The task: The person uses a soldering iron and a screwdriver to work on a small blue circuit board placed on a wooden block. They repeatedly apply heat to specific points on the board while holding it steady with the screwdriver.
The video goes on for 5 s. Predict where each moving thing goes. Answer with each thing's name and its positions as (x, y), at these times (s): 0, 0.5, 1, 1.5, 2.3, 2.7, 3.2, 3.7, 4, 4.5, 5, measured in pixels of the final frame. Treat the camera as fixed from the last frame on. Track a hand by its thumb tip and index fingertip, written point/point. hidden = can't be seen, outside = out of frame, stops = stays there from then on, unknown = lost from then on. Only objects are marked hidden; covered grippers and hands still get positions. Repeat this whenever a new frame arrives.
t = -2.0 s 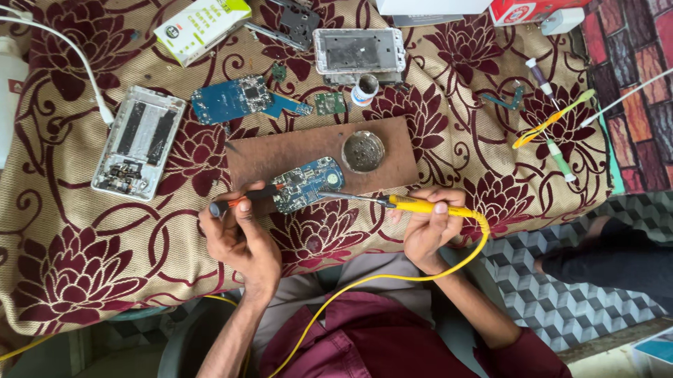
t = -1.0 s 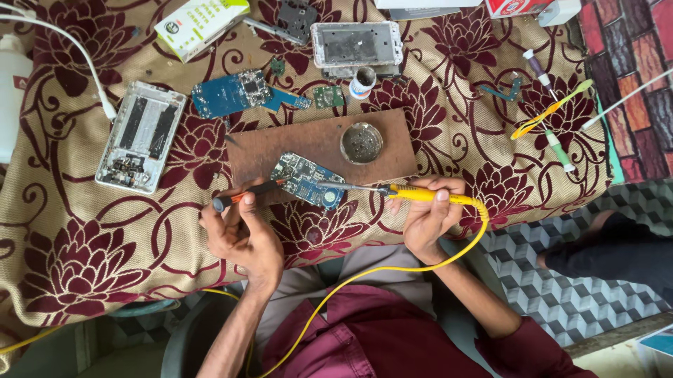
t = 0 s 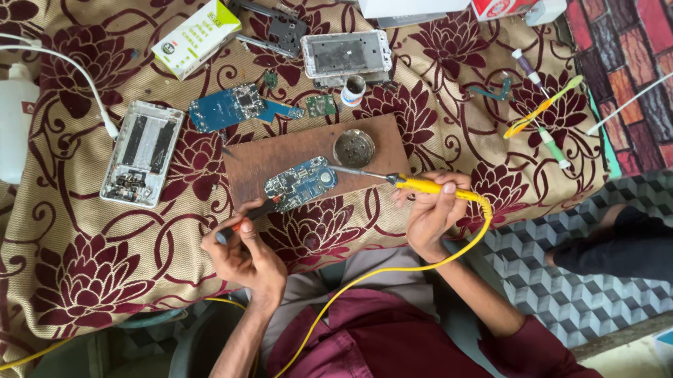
yellow soldering iron: (419, 185) (412, 190) (430, 186) (420, 190) (409, 203) (403, 194) (390, 200) (390, 218) (388, 215) (382, 226) (378, 228)
black and orange screwdriver: (242, 222) (241, 217) (245, 211) (242, 215) (246, 211) stops
left hand: (245, 222)/(237, 222) (244, 217)/(237, 215) (250, 208)/(245, 209) (249, 213)/(238, 213) (251, 207)/(246, 208) stops
right hand: (452, 186)/(440, 179) (442, 188)/(431, 184) (466, 181)/(455, 175) (457, 187)/(443, 182) (440, 201)/(437, 201) (432, 183)/(438, 196) (411, 195)/(424, 205) (411, 219)/(427, 228) (410, 213)/(423, 224) (401, 227)/(414, 239) (394, 235)/(406, 242)

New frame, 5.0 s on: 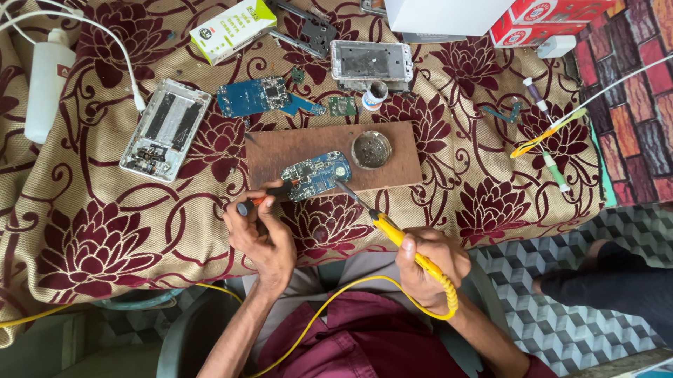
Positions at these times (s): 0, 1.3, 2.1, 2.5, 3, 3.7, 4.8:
yellow soldering iron: (391, 230) (397, 242) (396, 239) (394, 237) (397, 235) (409, 220) (417, 222)
black and orange screwdriver: (260, 200) (265, 204) (266, 203) (263, 201) (273, 197) (266, 198) (257, 197)
left hand: (265, 200)/(263, 196) (267, 202)/(263, 198) (267, 202)/(262, 199) (267, 200)/(263, 197) (278, 193)/(277, 194) (272, 195)/(269, 193) (264, 194)/(258, 195)
right hand: (407, 238)/(417, 245) (419, 252)/(430, 254) (414, 252)/(427, 253) (412, 249)/(423, 251) (415, 246)/(428, 245) (432, 223)/(438, 228) (450, 231)/(435, 221)

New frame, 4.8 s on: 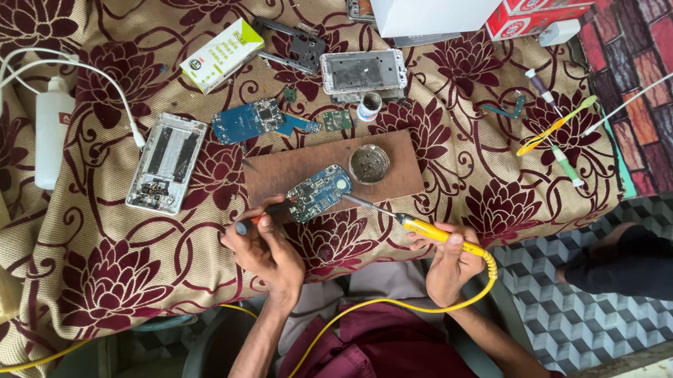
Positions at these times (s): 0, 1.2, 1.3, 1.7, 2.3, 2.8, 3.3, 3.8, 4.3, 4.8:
yellow soldering iron: (423, 229) (400, 255) (398, 255) (403, 263) (411, 252) (408, 252) (409, 253) (409, 255) (409, 255) (454, 204)
right hand: (456, 237)/(441, 226) (417, 273)/(417, 258) (417, 273)/(415, 257) (421, 276)/(419, 263) (434, 268)/(436, 254) (430, 265)/(432, 258) (431, 266)/(432, 257) (432, 270)/(436, 259) (431, 268)/(436, 261) (479, 195)/(459, 208)

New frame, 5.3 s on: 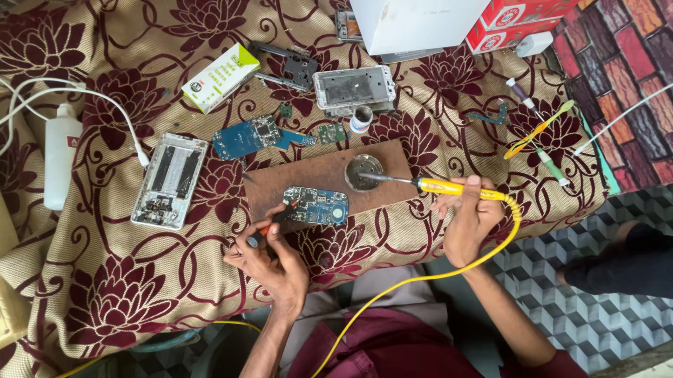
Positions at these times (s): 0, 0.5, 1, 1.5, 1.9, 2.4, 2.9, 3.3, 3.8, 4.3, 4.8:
yellow soldering iron: (440, 187) (427, 179) (423, 180) (421, 182) (420, 181) (418, 186) (420, 182) (441, 186) (411, 219) (417, 219) (418, 218)
black and orange screwdriver: (267, 228) (269, 228) (271, 230) (286, 225) (298, 230) (290, 237) (294, 241) (277, 239) (278, 240) (273, 236) (274, 226)
left hand: (275, 225)/(272, 221) (277, 224)/(274, 221) (277, 226)/(275, 224) (291, 223)/(292, 222) (297, 234)/(294, 235) (291, 232)/(291, 231) (299, 237)/(289, 237) (278, 237)/(273, 236) (284, 239)/(275, 237) (280, 232)/(279, 233) (278, 225)/(275, 223)
right hand: (475, 180)/(455, 184) (459, 170)/(439, 182) (450, 174)/(435, 180) (445, 178)/(434, 182) (445, 177)/(432, 181) (445, 177)/(431, 183) (448, 175)/(431, 181) (481, 190)/(453, 185) (447, 225)/(425, 214) stops

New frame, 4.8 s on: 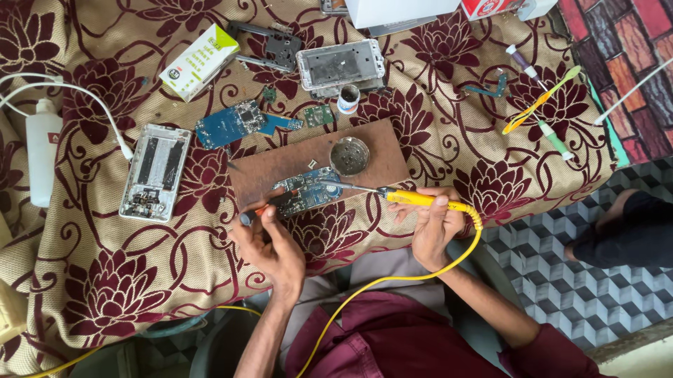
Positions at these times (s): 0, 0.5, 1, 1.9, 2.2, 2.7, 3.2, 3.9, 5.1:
black and orange screwdriver: (262, 210) (273, 217) stops
left hand: (265, 209)/(263, 207) (275, 217)/(276, 209) (275, 214)/(277, 214) stops
right hand: (443, 201)/(422, 192) (430, 208)/(418, 194) (429, 207)/(416, 196) (433, 199)/(418, 195) (433, 199)/(417, 195) (434, 199)/(419, 195) (433, 200)/(416, 194) (432, 201)/(417, 198) (451, 192)/(438, 200)

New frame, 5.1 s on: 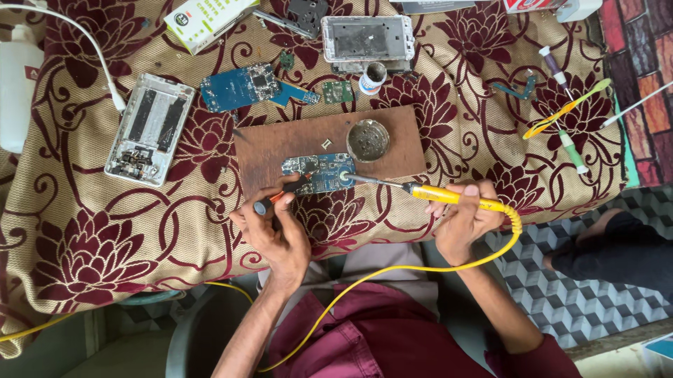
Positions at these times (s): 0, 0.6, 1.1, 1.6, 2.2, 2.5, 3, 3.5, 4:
yellow soldering iron: (434, 194) (410, 175) (409, 158) (405, 152) (417, 161) (454, 163) (449, 178) (443, 177) (440, 176)
right hand: (470, 187)/(453, 194) (436, 156)/(446, 188) (429, 138)/(442, 166) (420, 126)/(442, 151) (450, 136)/(451, 167) (495, 145)/(477, 164) (493, 163)/(468, 180) (479, 165)/(464, 181) (474, 162)/(462, 179)

